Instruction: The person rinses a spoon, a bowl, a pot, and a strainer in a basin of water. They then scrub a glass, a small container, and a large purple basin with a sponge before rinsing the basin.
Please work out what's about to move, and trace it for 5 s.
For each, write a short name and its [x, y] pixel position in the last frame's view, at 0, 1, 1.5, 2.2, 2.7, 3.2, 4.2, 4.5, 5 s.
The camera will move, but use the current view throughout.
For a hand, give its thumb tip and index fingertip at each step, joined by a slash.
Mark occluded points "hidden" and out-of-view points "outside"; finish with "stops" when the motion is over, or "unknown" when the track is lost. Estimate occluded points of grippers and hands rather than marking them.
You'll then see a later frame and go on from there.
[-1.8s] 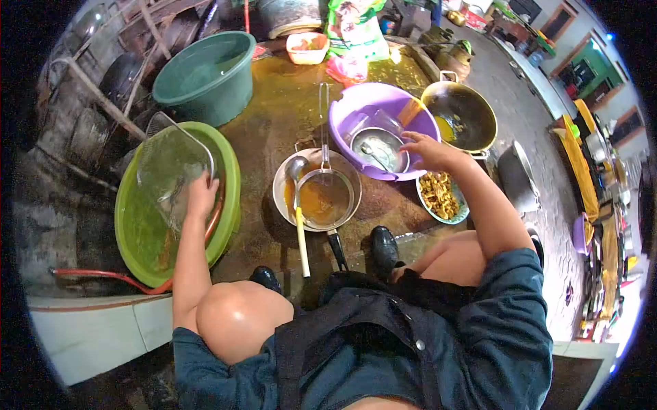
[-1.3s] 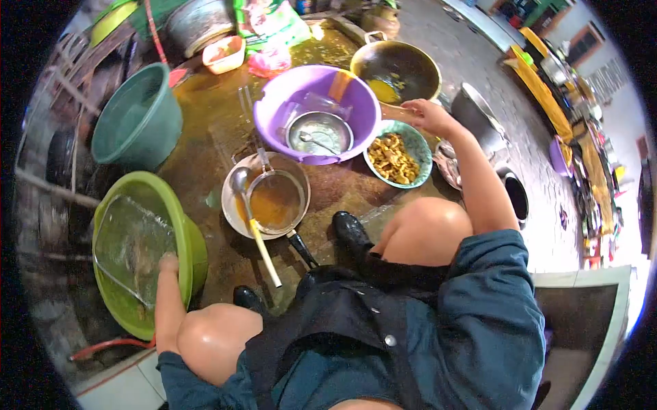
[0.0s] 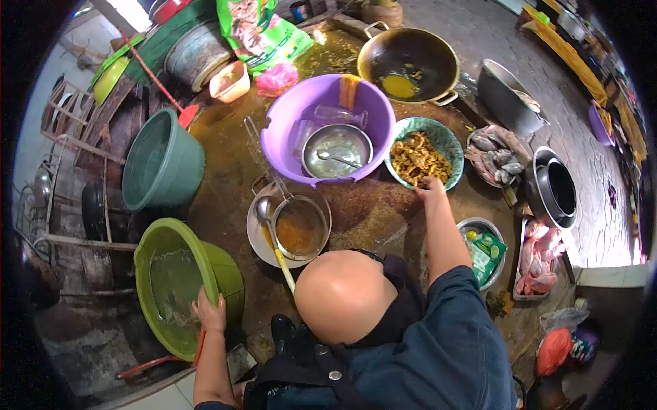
large purple plastic basin: [328, 129] [326, 160] [329, 178] stops
teal bowl of cooked food: [424, 155] [424, 136] stops
orange plastic wrapper: [349, 91] [349, 91] [349, 91] [315, 120] [186, 90] hidden hidden hidden hidden
dark green scouring rag: hidden [449, 242] [449, 242] [449, 242] [449, 242] [449, 242] [469, 234] [460, 237] [461, 237]
right hand: [426, 175]/[425, 177] [368, 198]/[385, 189] [372, 139]/[364, 112] [323, 102]/[324, 99] [227, 82]/[229, 61] [444, 213]/[447, 204] [468, 242]/[485, 236] [452, 249]/[470, 238] [458, 252]/[470, 236]

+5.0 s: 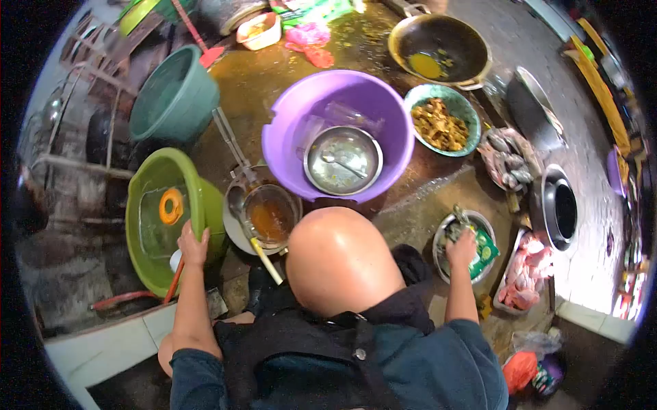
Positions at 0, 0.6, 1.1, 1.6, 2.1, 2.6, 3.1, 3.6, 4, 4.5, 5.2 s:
shiny steel bowl: [343, 161] [343, 161] [343, 161] [343, 161] [343, 161] [343, 161] [343, 161] [343, 161] [343, 161] [345, 155] [291, 149]
small metal spoon: [343, 165] [343, 165] [343, 165] [320, 163] [294, 162] [268, 178] [294, 199] [295, 191] [288, 203] [268, 185] [241, 173]
yellow sponge: hidden hidden [409, 169] [338, 178] [299, 180] [290, 200] [296, 151] [302, 160] [327, 148] [306, 157] [272, 175]
left hand: [206, 231]/[196, 219] [187, 218]/[194, 221] [207, 165]/[221, 163] [302, 170]/[312, 170] [285, 162]/[296, 160] [255, 165]/[258, 168] [297, 182]/[296, 186] [294, 186]/[297, 194] [285, 201]/[289, 207] [272, 182]/[278, 187] [262, 162]/[259, 156]
right hand: [450, 240]/[466, 228] [447, 241]/[450, 236] [416, 179]/[413, 167] [336, 179]/[342, 170] [287, 168]/[296, 171] [282, 191]/[288, 194] [290, 165]/[291, 153] [296, 157]/[299, 151] [322, 156]/[325, 149] [316, 176]/[316, 170] [274, 183]/[269, 168]

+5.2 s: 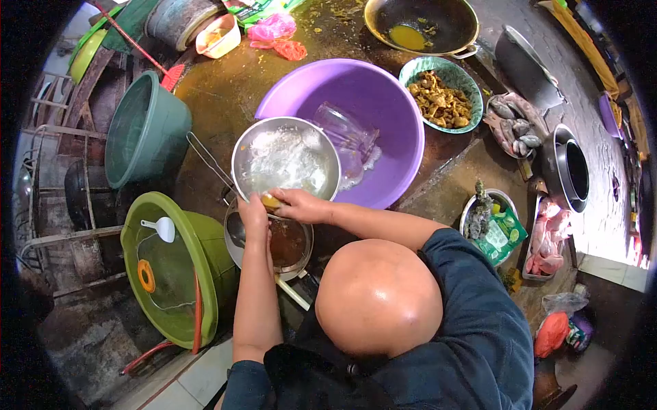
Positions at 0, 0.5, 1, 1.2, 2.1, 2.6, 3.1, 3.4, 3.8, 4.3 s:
shiny steel bowl: [285, 164] [289, 180] [285, 184] [284, 178] [272, 174] [253, 179] [258, 188] [256, 187] [277, 186] [244, 188]
small metal spoon: [234, 202] [231, 190] [230, 198] [227, 194] [225, 189] [205, 201] [206, 216] [203, 214] [219, 215] [230, 224]
yellow sponge: [271, 201] [300, 178] [303, 159] [275, 216] [303, 179] [289, 185] [283, 194] [266, 225] [252, 220] [259, 145]
left hand: [256, 189]/[251, 181] [249, 195]/[245, 191] [250, 201]/[240, 200] [246, 199]/[237, 200] [243, 196]/[231, 190] [226, 208]/[215, 206] [229, 220]/[228, 214] [223, 221]/[223, 215] [236, 220]/[237, 213] [253, 228]/[258, 225]
right hand: [276, 212]/[265, 194] [302, 189]/[297, 173] [305, 165]/[302, 157] [284, 214]/[278, 205] [303, 184]/[300, 172] [290, 185]/[287, 178] [281, 202]/[286, 196] [278, 230]/[270, 226] [265, 232]/[246, 219] [268, 162]/[262, 136]

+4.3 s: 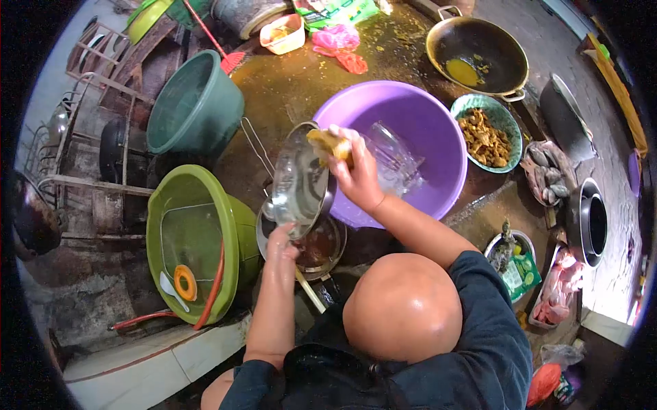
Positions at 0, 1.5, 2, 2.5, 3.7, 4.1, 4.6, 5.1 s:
shiny steel bowl: [302, 181] [328, 177] [389, 210] [458, 238] [433, 244] stops
small metal spoon: [271, 213] [276, 200] hidden hidden hidden hidden hidden hidden
yellow sponge: [330, 145] hidden [481, 151] [429, 146] [375, 152] [351, 176] [339, 160] [342, 148]
tall footed clear glass: [394, 149] [394, 149] [394, 149] [394, 149] [376, 193] [365, 196] [353, 191] [341, 202]
left hand: [293, 222]/[298, 220] [308, 215]/[302, 203] [342, 222]/[338, 207] [435, 249]/[434, 229] [360, 168]/[370, 169] [338, 160]/[366, 156] [320, 172]/[357, 173] [326, 199]/[338, 189]
right hand: [334, 162]/[335, 137] [338, 189]/[324, 191] [477, 148]/[478, 144] [426, 147]/[429, 136] [373, 153]/[375, 137] [358, 171]/[357, 154] [346, 163]/[339, 142] [341, 148]/[342, 136]

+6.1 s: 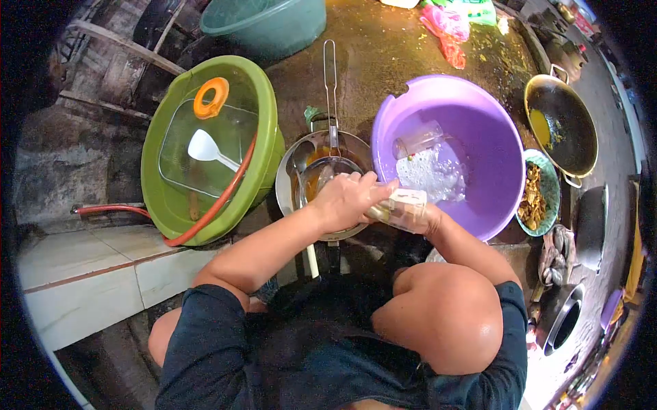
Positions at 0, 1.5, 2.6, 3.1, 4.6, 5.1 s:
yellow sponge: [382, 210] [410, 159] [492, 249] [435, 135] hidden [429, 158]
tall footed clear glass: [395, 208] [378, 190] [459, 263] hidden [471, 256] [471, 256]
small clear glass tumbler: [419, 138] [419, 138] [419, 138] [418, 145] [396, 138] [407, 186]
left hand: [370, 219]/[394, 182] [366, 167]/[408, 191] [376, 173]/[382, 162] [376, 194]/[383, 185] [383, 119]/[410, 129] [405, 150]/[424, 162]
right hand: [387, 206]/[374, 198] [398, 162]/[406, 135] [485, 253]/[491, 248] [423, 136]/[442, 124] [392, 192]/[391, 165] [427, 171]/[427, 146]

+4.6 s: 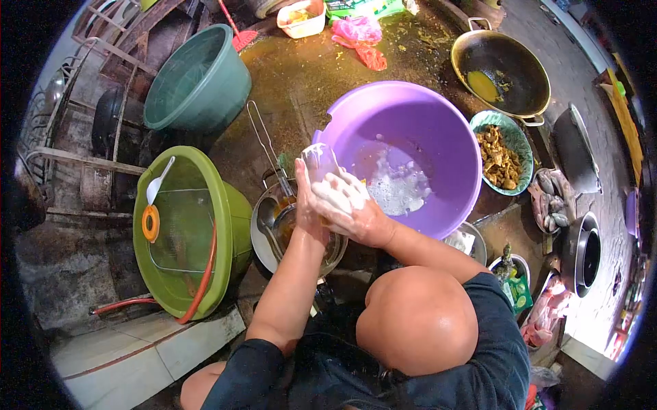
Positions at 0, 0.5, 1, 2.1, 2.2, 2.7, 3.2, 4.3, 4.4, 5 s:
large purple plastic basin: [398, 162] [398, 162] [398, 162] [398, 162] [398, 162] [398, 162] [398, 162] [401, 132] [398, 126] [316, 85]
yellow sponge: hidden [352, 180] [338, 254] [333, 219] [342, 219] [387, 214] hidden [453, 183] [445, 176] [317, 162]
small clear glass tumbler: [322, 172] [351, 210] [332, 250] [338, 217] [339, 217] [347, 227] [174, 254] hidden hidden hidden
left hand: [300, 163]/[330, 160] [330, 182]/[358, 182] [364, 238]/[359, 199] [314, 194]/[321, 197] [317, 195]/[324, 199] [352, 226]/[351, 213] [174, 233]/[178, 234] [179, 225]/[181, 229] [176, 218]/[183, 216] [250, 145]/[242, 135]
right hand: [331, 223]/[315, 203] [356, 191]/[344, 171] [359, 256]/[348, 244] [350, 239]/[332, 210] [354, 230]/[338, 207] [386, 198]/[384, 196] [471, 242]/[478, 235] [466, 148]/[471, 145] [455, 137]/[461, 131] [291, 119]/[299, 113]

